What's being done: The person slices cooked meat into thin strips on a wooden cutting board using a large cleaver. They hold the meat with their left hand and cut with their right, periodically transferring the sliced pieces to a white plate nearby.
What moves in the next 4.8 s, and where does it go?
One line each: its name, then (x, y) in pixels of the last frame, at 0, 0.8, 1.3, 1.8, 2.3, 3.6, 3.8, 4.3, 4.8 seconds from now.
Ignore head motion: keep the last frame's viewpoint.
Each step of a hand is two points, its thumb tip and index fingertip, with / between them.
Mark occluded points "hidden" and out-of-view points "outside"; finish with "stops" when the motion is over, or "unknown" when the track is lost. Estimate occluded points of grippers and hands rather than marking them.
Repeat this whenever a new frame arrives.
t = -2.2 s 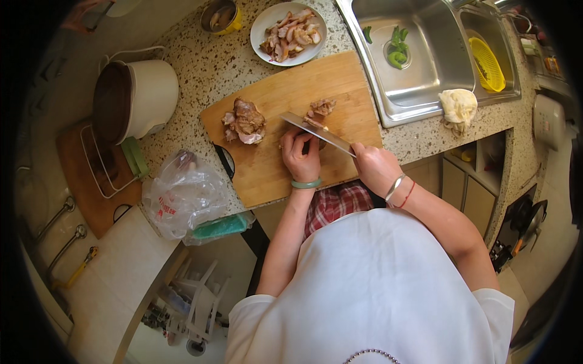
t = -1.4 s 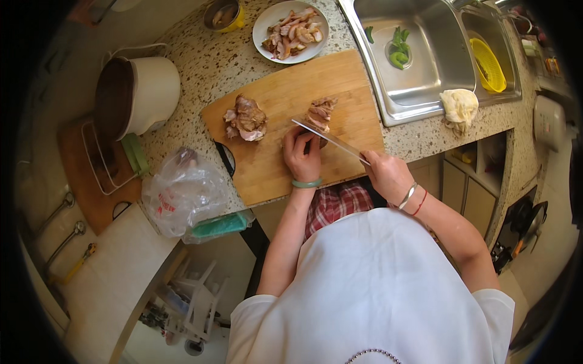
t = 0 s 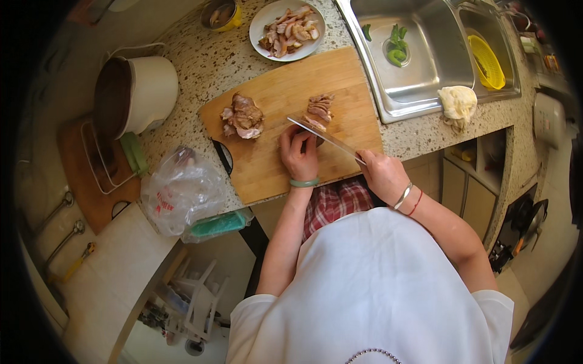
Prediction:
large steel cleaver: (324, 137) (302, 114) (326, 140) (315, 134) (298, 120) (291, 117) (306, 125) (326, 141) (317, 138)
right hand: (365, 165)/(362, 156) (343, 140)/(344, 136) (363, 165)/(363, 160) (358, 160)/(359, 158) (342, 145)/(344, 141) (332, 142)/(336, 138) (346, 147)/(348, 142) (363, 166)/(365, 161) (355, 163)/(358, 161)

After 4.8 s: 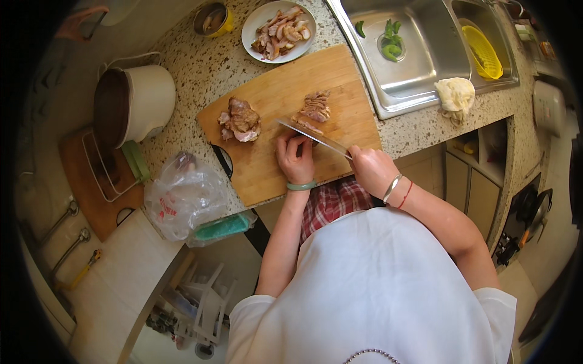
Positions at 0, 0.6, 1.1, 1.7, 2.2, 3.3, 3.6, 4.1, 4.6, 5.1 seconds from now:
large steel cleaver: (314, 137) (313, 128) (325, 118) (319, 141) (313, 136) (323, 143) (314, 139) (290, 125) (320, 140) (311, 139)
left hand: (307, 139)/(304, 138) (309, 137)/(304, 135) (311, 129)/(302, 114) (307, 141)/(304, 140) stops
right hand: (353, 161)/(356, 159) (354, 147)/(355, 142) (358, 146)/(363, 146) (360, 165)/(364, 162) (353, 161)/(357, 160) (362, 168)/(364, 165) (357, 165)/(360, 164) (335, 150)/(338, 145) (359, 164)/(361, 160) (354, 164)/(355, 163)

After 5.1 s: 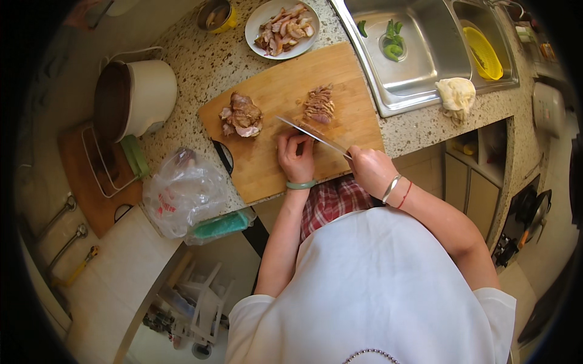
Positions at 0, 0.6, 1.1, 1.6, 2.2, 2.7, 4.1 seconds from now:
large steel cleaver: (312, 136) (322, 132) (327, 140) (312, 130) (323, 118) (324, 137) (330, 134)
right hand: (355, 161)/(357, 160) (359, 155)/(360, 151) (362, 164)/(365, 162) (347, 156)/(352, 157) (358, 146)/(363, 146) (357, 163)/(366, 165) (360, 161)/(368, 162)

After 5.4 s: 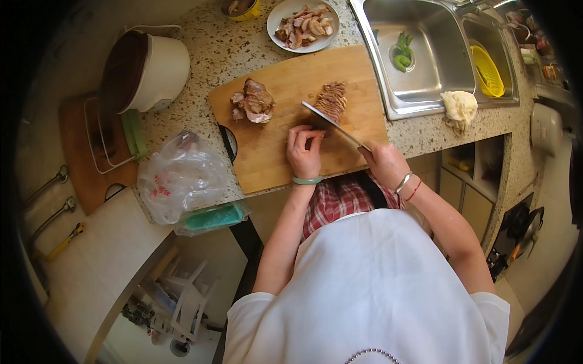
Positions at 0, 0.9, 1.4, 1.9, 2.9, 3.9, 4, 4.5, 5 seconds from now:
large steel cleaver: (333, 125) (326, 125) (318, 122) (336, 131) (323, 125) (335, 133) (334, 132) (313, 116) (369, 92)
left hand: (322, 132)/(315, 133) (321, 134)/(315, 135) (322, 134)/(315, 135) (318, 134)/(314, 135) (320, 133)/(314, 135) (318, 134)/(313, 136) (318, 134)/(313, 136) (319, 136)/(314, 137) (332, 139)/(306, 113)
right hand: (362, 150)/(369, 152) (354, 153)/(363, 158) (348, 147)/(355, 149) (364, 158)/(373, 163) (350, 151)/(359, 153) (359, 160)/(367, 165) (358, 159)/(365, 165) (337, 145)/(343, 149) (385, 125)/(393, 137)

